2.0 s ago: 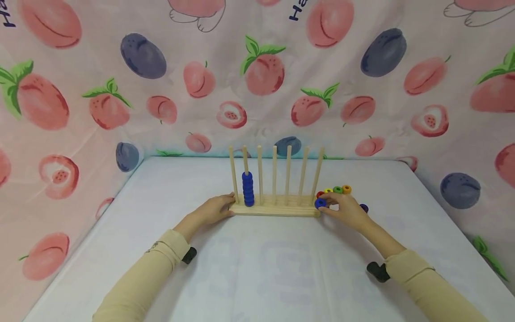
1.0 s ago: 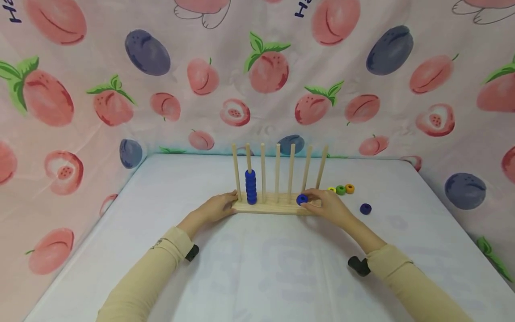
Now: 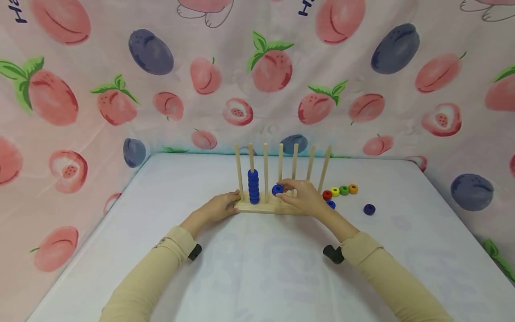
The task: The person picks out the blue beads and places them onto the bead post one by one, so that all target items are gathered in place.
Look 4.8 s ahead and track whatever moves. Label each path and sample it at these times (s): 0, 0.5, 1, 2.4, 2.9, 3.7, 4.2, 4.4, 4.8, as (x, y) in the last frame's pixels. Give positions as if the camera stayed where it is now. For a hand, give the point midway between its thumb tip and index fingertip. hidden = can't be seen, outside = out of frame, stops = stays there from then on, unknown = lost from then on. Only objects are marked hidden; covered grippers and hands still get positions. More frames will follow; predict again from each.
blue wooden bead: (278, 190) (266, 183) (259, 176) (251, 151) (251, 144) (250, 139) (249, 141) (250, 143) (253, 167)
right hand: (278, 190) (266, 184) (259, 177) (253, 152) (252, 146) stops

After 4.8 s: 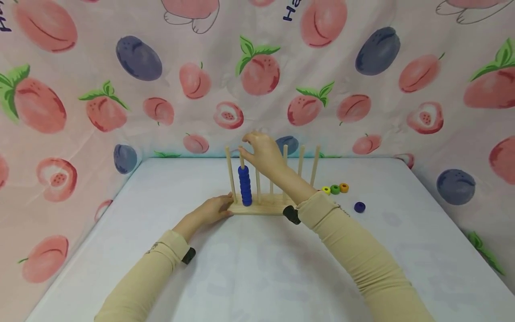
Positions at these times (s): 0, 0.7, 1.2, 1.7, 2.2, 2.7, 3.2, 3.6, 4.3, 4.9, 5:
right hand: (242, 146) (242, 145) (242, 147) (249, 150) (273, 154) (300, 172) (319, 186) (324, 196) (326, 203) stops

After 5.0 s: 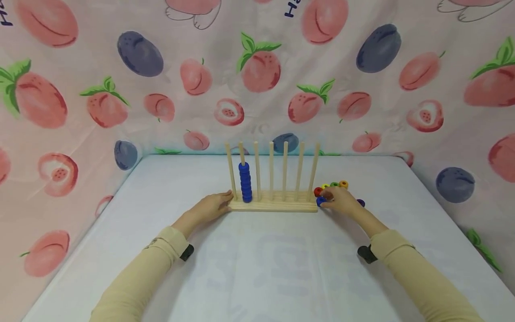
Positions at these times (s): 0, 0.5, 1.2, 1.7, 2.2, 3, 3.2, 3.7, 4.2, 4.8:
blue wooden bead: (321, 201) (322, 201) (322, 202) (321, 204) (315, 205) (300, 202) (297, 202) (286, 200) (276, 192) (261, 183)
right hand: (322, 200) (321, 201) (322, 202) (321, 204) (314, 206) (299, 203) (296, 203) (286, 201) (276, 193) (261, 184)

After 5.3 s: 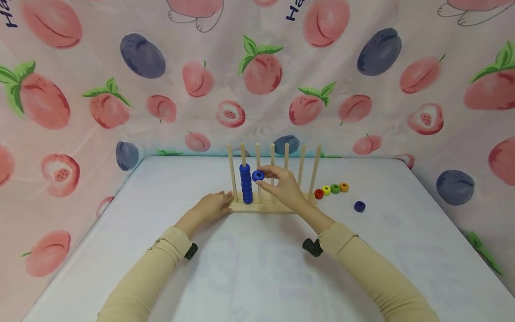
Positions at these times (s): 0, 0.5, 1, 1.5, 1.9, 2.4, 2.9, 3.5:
blue wooden bead: (258, 175) (255, 169) (247, 158) (245, 147) (243, 141) (242, 140) (244, 162) (244, 162)
right hand: (258, 176) (255, 169) (249, 158) (247, 147) (243, 142) stops

